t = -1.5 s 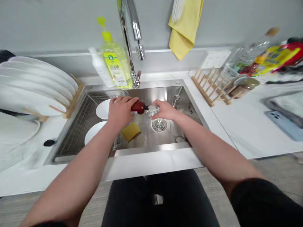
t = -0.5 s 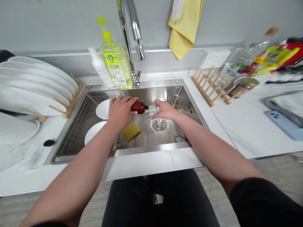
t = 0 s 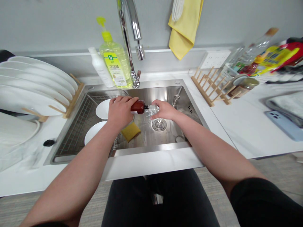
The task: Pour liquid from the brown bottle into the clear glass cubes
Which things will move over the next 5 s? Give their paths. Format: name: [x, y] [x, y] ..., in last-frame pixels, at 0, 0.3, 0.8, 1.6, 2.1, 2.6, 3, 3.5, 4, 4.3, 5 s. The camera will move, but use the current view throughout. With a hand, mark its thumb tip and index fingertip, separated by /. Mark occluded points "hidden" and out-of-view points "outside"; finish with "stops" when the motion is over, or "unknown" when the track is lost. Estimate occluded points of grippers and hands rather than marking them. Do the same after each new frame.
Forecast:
brown bottle: [134, 107] [135, 107] [135, 104] [132, 99] [132, 100] [130, 100] [129, 99] [129, 99] [141, 134] [152, 198] [204, 204]
clear glass cube bottle: [153, 112] [153, 112] [152, 108] [165, 108] [215, 127] [229, 122] [221, 121] [221, 122] [238, 133] stops
left hand: [132, 112]/[138, 98] [132, 113]/[138, 98] [136, 112]/[135, 96] [137, 109]/[129, 92] [138, 110]/[130, 93] [136, 109]/[127, 94] [136, 108]/[125, 93] [137, 109]/[126, 94] [155, 150]/[140, 127] [169, 207]/[151, 176] [4, 206]/[13, 194]
right hand: [151, 119]/[152, 107] [151, 119]/[152, 107] [150, 116]/[152, 104] [160, 118]/[166, 101] [209, 132]/[219, 119] [220, 122]/[235, 119] [209, 120]/[231, 117] [208, 129]/[235, 118] [234, 154]/[238, 140] outside/[152, 167] [194, 224]/[202, 169]

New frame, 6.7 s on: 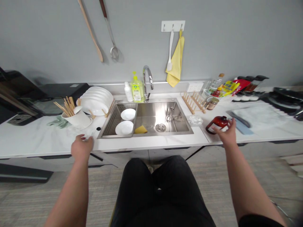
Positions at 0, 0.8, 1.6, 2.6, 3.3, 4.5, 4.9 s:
clear glass cube bottle: [195, 121] [196, 120] [182, 130] [156, 155] [161, 161] [168, 170] [186, 136]
white spray pump cap: [87, 136] [79, 149] [134, 133] [155, 149] [158, 150] [165, 157] [186, 130]
left hand: [93, 137]/[84, 137] [88, 147]/[79, 146] [139, 136]/[137, 131] [153, 155]/[167, 150] [153, 155]/[156, 136] [169, 166]/[167, 147] [137, 133]/[135, 125]
right hand: [213, 124]/[232, 120] [190, 122]/[204, 117] [177, 134]/[182, 125] [150, 162]/[154, 144] [157, 170]/[161, 149] [167, 180]/[165, 155] unknown

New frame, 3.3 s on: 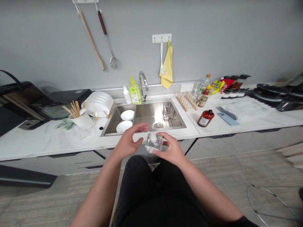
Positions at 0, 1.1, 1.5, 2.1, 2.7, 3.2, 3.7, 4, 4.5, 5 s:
clear glass cube bottle: [154, 143] [160, 150] [178, 127] [190, 111] [185, 111] stops
clear glass cube bottle: [82, 133] [82, 133] [82, 133] [82, 133] [82, 133] [79, 134] [77, 136] [134, 138] [156, 155] [156, 155]
white spray pump cap: [153, 137] [159, 142] [178, 122] [191, 108] [187, 108] stops
white spray pump cap: hidden hidden hidden hidden hidden hidden hidden [129, 135] [154, 147] [152, 148]
left hand: [148, 139]/[150, 124] [161, 147]/[160, 133] [136, 129]/[134, 122] [135, 128]/[132, 123] [134, 128]/[132, 124] [96, 129]/[89, 128] [86, 133]/[72, 134] [134, 143]/[128, 136] [154, 153]/[152, 139] [158, 151]/[153, 142]
right hand: [152, 151]/[155, 136] [160, 159]/[159, 141] unknown

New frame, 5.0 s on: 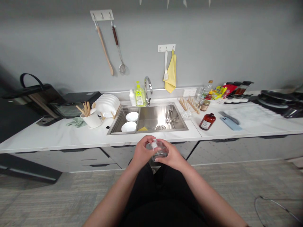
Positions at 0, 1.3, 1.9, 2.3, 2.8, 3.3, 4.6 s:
clear glass cube bottle: [158, 152] [159, 152] [162, 149] [162, 149] [161, 148] [162, 144] [178, 139]
white spray pump cap: [154, 145] [150, 143] [147, 137] [143, 136] [145, 139] [113, 138] [111, 137]
left hand: [161, 148]/[155, 140] [159, 144]/[155, 134] [154, 139]/[152, 136] [150, 138]/[148, 137] [151, 141]/[149, 138] [116, 137]/[112, 137] [118, 129]/[115, 128]
right hand: [154, 161]/[156, 141] [155, 160]/[157, 138] [159, 156]/[161, 137] [159, 156]/[160, 138] [158, 156]/[160, 138] [158, 150]/[161, 136] [175, 144]/[178, 133]

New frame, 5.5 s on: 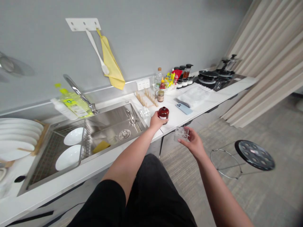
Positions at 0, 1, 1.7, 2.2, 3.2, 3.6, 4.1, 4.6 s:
brown bottle: [163, 115] [90, 137] [94, 128] [98, 129] stops
clear glass cube bottle: [181, 134] [115, 134] [115, 127] stops
left hand: [168, 120]/[163, 114] [99, 140]/[91, 132] [101, 132]/[95, 123] [101, 134]/[98, 124] [98, 133]/[100, 124] stops
right hand: [177, 139]/[183, 128] [114, 140]/[116, 128] [114, 133]/[114, 124] stops

